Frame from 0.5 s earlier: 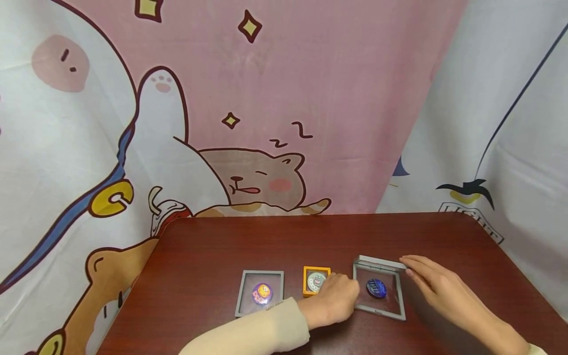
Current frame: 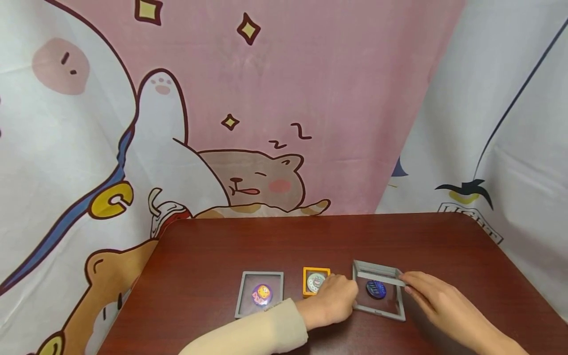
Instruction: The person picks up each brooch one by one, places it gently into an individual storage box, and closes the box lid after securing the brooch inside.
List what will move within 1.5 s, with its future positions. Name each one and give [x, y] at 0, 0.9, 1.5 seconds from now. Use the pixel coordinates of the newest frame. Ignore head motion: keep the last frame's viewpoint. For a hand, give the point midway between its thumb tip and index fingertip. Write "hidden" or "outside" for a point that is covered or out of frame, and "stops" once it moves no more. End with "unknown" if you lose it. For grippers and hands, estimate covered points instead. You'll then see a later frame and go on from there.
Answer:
hinged clear lid of gray storage box: [378, 273] [377, 284] [376, 288]
right hand: [410, 286] [408, 310] [404, 319]

